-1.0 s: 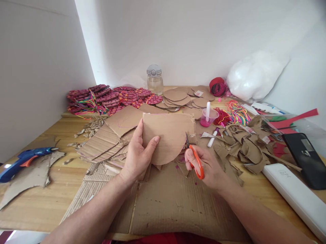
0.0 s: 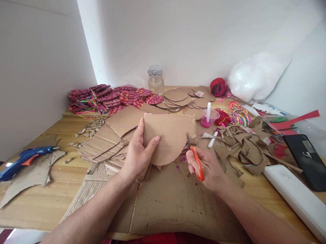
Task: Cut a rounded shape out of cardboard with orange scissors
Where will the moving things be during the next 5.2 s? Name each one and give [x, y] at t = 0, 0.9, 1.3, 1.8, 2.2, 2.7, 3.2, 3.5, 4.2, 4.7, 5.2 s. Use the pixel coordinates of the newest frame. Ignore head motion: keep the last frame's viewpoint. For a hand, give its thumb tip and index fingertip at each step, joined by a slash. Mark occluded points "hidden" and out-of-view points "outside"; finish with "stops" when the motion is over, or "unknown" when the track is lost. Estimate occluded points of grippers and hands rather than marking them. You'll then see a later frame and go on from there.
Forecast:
right hand: [187, 152]/[193, 168] [187, 152]/[195, 167] [186, 154]/[194, 167] [184, 153]/[194, 167] [185, 152]/[193, 167] [186, 152]/[195, 167] [185, 154]/[194, 168] [185, 152]/[193, 168] [182, 154]/[191, 167] [179, 154]/[188, 165] [178, 156]/[188, 164]

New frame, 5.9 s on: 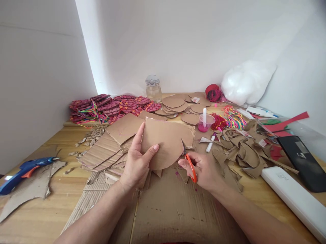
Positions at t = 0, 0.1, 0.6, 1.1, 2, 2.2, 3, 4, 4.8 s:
rounded brown cardboard piece: [165, 142] [164, 142] [166, 142] [153, 134] [170, 153] [171, 153] [170, 151] [171, 150] [158, 138]
orange-handled scissors: [190, 163] [189, 163] [191, 164] [191, 164] [211, 155] [207, 154] [216, 149] [217, 146] [196, 159]
left hand: [158, 144]/[143, 124] [158, 144]/[143, 123] [157, 143]/[145, 124] [147, 136]/[131, 118] [163, 149]/[155, 131] [164, 150]/[159, 133] [163, 149]/[155, 130] [164, 151]/[156, 129] [152, 140]/[137, 121]
right hand: [177, 161]/[187, 170] [178, 160]/[189, 170] [182, 159]/[189, 173] [184, 158]/[190, 172] [190, 155]/[193, 155] [189, 153]/[199, 155] [195, 150]/[194, 149] [199, 147]/[201, 150] [184, 156]/[187, 156]

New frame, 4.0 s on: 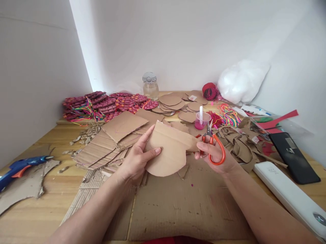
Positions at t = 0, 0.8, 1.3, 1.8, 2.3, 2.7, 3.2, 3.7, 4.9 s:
rounded brown cardboard piece: [168, 147] [155, 136] [161, 140] [165, 143] stops
orange-handled scissors: [212, 142] [193, 155] [190, 161] [194, 159] [192, 159] [193, 158] [192, 159] stops
left hand: [161, 148]/[153, 126] [150, 138]/[134, 118] [155, 141]/[141, 120] [159, 145]/[146, 123] stops
right hand: [196, 143]/[197, 146] [181, 153]/[183, 152] [179, 156]/[185, 168] [183, 150]/[186, 169] [181, 152]/[186, 164] [182, 151]/[188, 165] [181, 152]/[190, 166] [180, 154]/[189, 167] [179, 155]/[189, 170]

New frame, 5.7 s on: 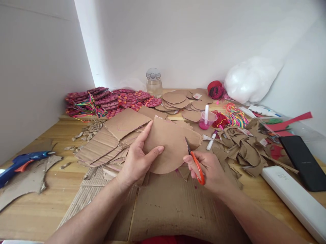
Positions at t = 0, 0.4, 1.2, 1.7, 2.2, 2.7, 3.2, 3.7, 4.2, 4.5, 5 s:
rounded brown cardboard piece: [168, 144] [168, 143] [162, 139] [161, 139] [167, 147] [170, 156] [162, 141] [169, 148] stops
orange-handled scissors: [195, 162] [194, 161] [196, 163] [198, 161] [212, 150] [209, 152] [197, 166] [201, 163] stops
left hand: [163, 147]/[151, 121] [162, 146]/[151, 120] [158, 143]/[147, 116] [157, 142]/[147, 117] [161, 144]/[152, 123] [166, 152]/[161, 129] [158, 142]/[147, 117] [165, 149]/[157, 123] stops
right hand: [182, 156]/[192, 169] [183, 156]/[191, 168] [184, 155]/[191, 174] [187, 152]/[193, 170] [192, 149]/[200, 155] [189, 148]/[195, 151] [184, 162]/[190, 174] [184, 157]/[193, 172] [187, 155]/[196, 166] [187, 154]/[197, 167] [186, 155]/[198, 168]

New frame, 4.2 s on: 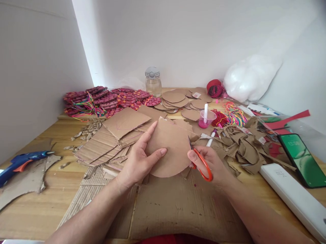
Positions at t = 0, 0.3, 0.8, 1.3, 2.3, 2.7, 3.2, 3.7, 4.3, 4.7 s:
rounded brown cardboard piece: [169, 148] [169, 148] [169, 148] [169, 148] [168, 147] [167, 146] [161, 144] [166, 152] stops
left hand: [166, 149]/[156, 121] [167, 149]/[156, 121] [166, 149]/[155, 121] [165, 149]/[155, 121] [165, 148]/[154, 120] [164, 148]/[155, 120] [159, 144]/[150, 118] [165, 152]/[159, 124] stops
right hand: [186, 153]/[195, 164] [187, 152]/[196, 165] [185, 153]/[197, 166] [184, 154]/[197, 167] [181, 155]/[195, 166] [182, 155]/[195, 167] [184, 154]/[191, 172] [187, 150]/[192, 170] [185, 154]/[193, 169] [184, 154]/[193, 167]

